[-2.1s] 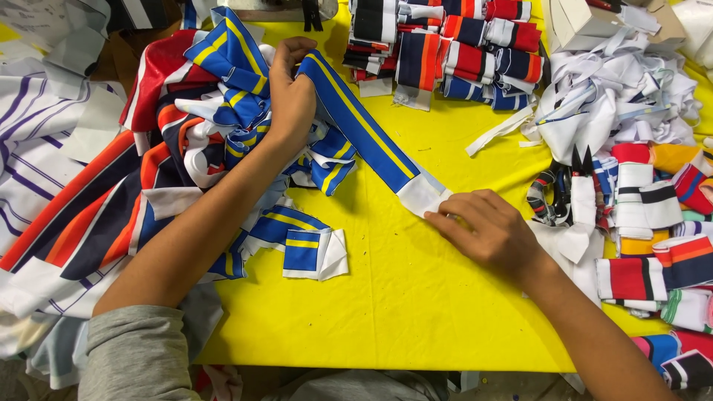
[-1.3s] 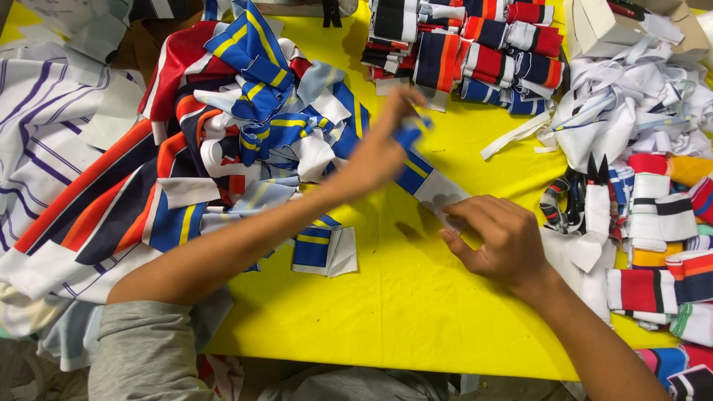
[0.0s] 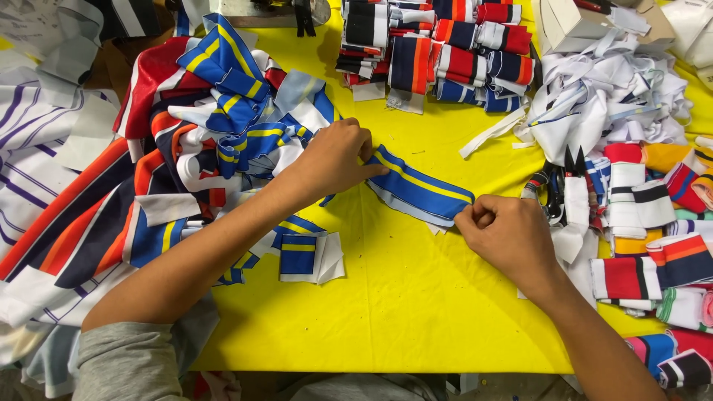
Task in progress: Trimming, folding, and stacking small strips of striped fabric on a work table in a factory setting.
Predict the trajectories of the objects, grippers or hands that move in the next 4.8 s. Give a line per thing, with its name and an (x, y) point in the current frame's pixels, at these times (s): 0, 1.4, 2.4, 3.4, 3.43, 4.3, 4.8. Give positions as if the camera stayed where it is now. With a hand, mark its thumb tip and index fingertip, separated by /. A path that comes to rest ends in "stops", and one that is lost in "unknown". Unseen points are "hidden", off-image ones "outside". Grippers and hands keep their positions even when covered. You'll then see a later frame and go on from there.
blue fabric strip with yellow stripes: (419, 190) (413, 195) (400, 197) (396, 210) (396, 211) (393, 190) (392, 199)
left hand: (383, 174)/(367, 159) (376, 176)/(375, 142) (398, 198)/(391, 147) (374, 206)/(387, 152) (373, 203)/(388, 155) (379, 185)/(392, 167) (388, 196)/(396, 180)
right hand: (470, 210)/(472, 222) (425, 172)/(419, 167) (401, 199)/(400, 171) (414, 202)/(402, 205) (415, 201)/(403, 205) (407, 192)/(418, 162) (409, 205)/(406, 195)

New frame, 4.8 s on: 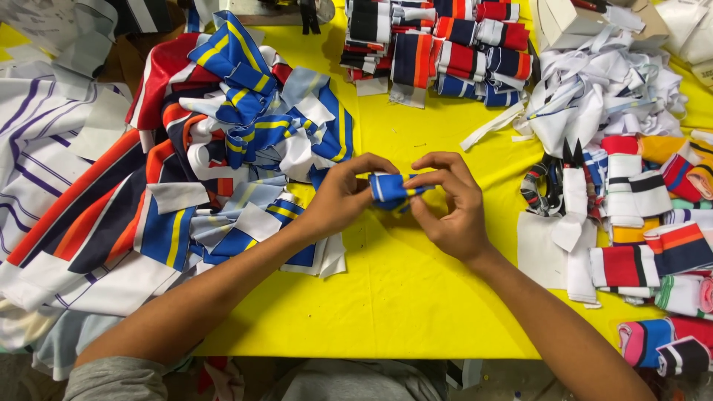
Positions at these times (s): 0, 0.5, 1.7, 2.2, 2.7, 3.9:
blue fabric strip with yellow stripes: (394, 189) (396, 179) (413, 43) (418, 49) stops
blue fabric strip with yellow stripes: (335, 127) (335, 127) (335, 127) (317, 130) (397, 141) (412, 170)
left hand: (391, 187)/(398, 171) (389, 191)/(394, 155) (393, 201)/(397, 189) (393, 224)/(388, 226) (381, 175)/(387, 155) (289, 122)/(285, 113)
right hand: (412, 195)/(408, 185) (400, 188)/(403, 165) (410, 48)/(420, 19) (315, 131)/(319, 119) (429, 152)/(425, 139) (574, 134)/(537, 116)

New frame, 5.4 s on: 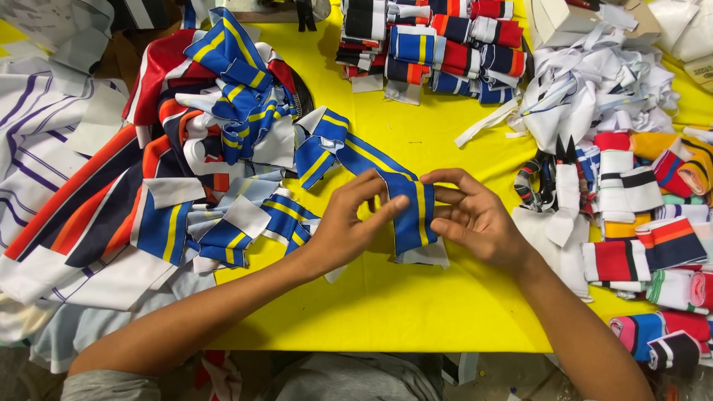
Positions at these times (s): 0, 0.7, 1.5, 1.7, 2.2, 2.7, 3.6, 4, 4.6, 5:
blue fabric strip with yellow stripes: (403, 195) (450, 201) (343, 136) (344, 135) (357, 149) (350, 143) (335, 131) (346, 144) (459, 210) (423, 180)
left hand: (404, 204)/(397, 207) (433, 213)/(442, 199) (286, 91)/(285, 74) (298, 92)/(280, 72) (306, 98)/(298, 74) (309, 98)/(290, 73) (293, 91)/(254, 67) (311, 103)/(313, 93) (399, 147)/(416, 137) (449, 259)/(459, 234)
right hand: (436, 225)/(425, 178) (453, 249)/(465, 161) (439, 200)/(434, 188) (453, 186)/(448, 182) (451, 189)/(443, 186) (430, 191)/(418, 180) (449, 187)/(437, 173) (440, 176)/(434, 165) (592, 141)/(573, 133) (452, 119)/(467, 117)

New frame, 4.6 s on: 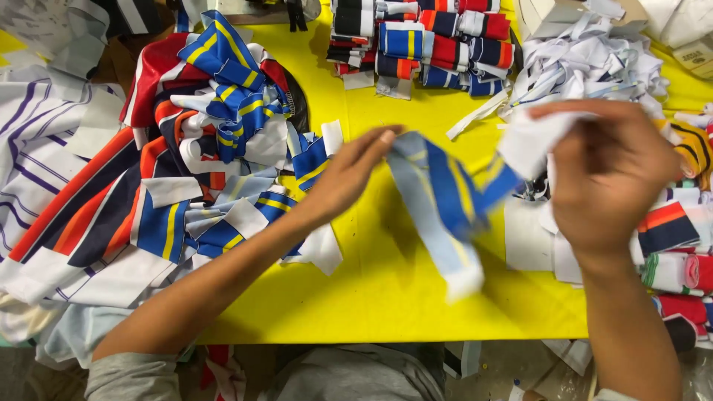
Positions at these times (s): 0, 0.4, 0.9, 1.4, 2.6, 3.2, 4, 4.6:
blue fabric strip with yellow stripes: (448, 195) (408, 164) (374, 134) (371, 144) (384, 157) (381, 159) (368, 144) (416, 179)
left hand: (388, 136)/(406, 128) (441, 245)/(451, 221) (358, 141)/(355, 109) (365, 153)/(361, 106) (346, 119)/(330, 113) (332, 112)/(324, 98) (309, 77)/(303, 66) (442, 203)/(451, 143)
right hand: (573, 122)/(555, 115) (435, 105)/(449, 102) (429, 201)/(424, 195) (438, 242)/(440, 241) (453, 244)/(449, 233) (442, 245)/(445, 240) (437, 249)/(445, 248) (488, 189)/(486, 201)

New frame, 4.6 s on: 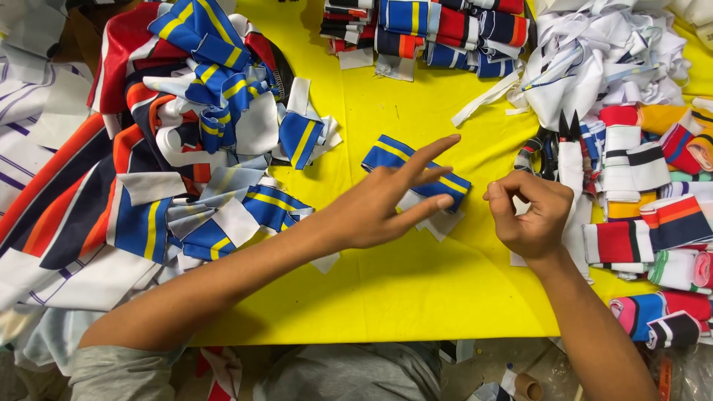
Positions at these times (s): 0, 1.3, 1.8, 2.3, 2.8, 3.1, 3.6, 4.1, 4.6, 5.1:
blue fabric strip with yellow stripes: (417, 176) (411, 190) (385, 157) (394, 174) (403, 189) (399, 168) (392, 161) (398, 161) (417, 33) (398, 16)
left hand: (446, 203)/(456, 135) (381, 174)/(369, 166) (362, 129)/(356, 117) (387, 176)/(377, 140) (405, 187)/(411, 156) (402, 174)/(403, 135) (389, 156)/(382, 121) (391, 158)/(383, 121) (383, 147)/(381, 122) (385, 155)/(384, 129)
right hand: (494, 184)/(491, 196) (441, 230)/(447, 223) (445, 223)/(448, 221) (449, 205)/(451, 204) (414, 205)/(428, 158) (408, 176)/(411, 168) (401, 167)/(403, 157) (404, 158)/(402, 150) (427, 31)/(423, 25) (400, 0)/outside

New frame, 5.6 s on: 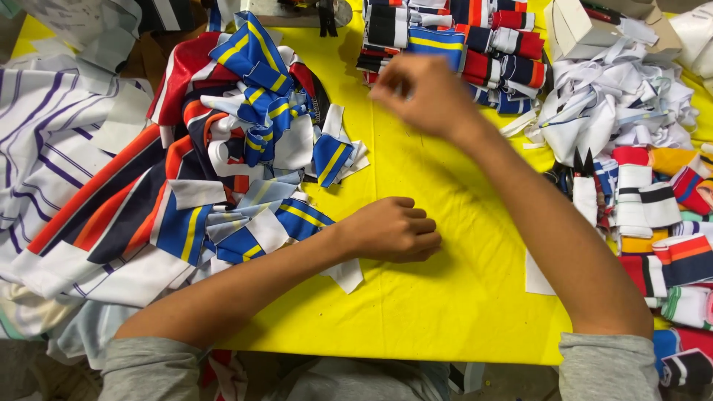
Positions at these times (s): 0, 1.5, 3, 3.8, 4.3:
blue fabric strip with yellow stripes: hidden (416, 198) (412, 177) (426, 204) (445, 208)
left hand: (439, 247)/(422, 239) (438, 230)/(442, 220) (277, 62)/(295, 51) (366, 91)/(378, 72) (429, 158)/(434, 147)
right hand: (375, 94)/(378, 92) (475, 200)/(486, 191) (525, 158)/(516, 171) (439, 277)/(428, 259) (482, 205)/(475, 193)

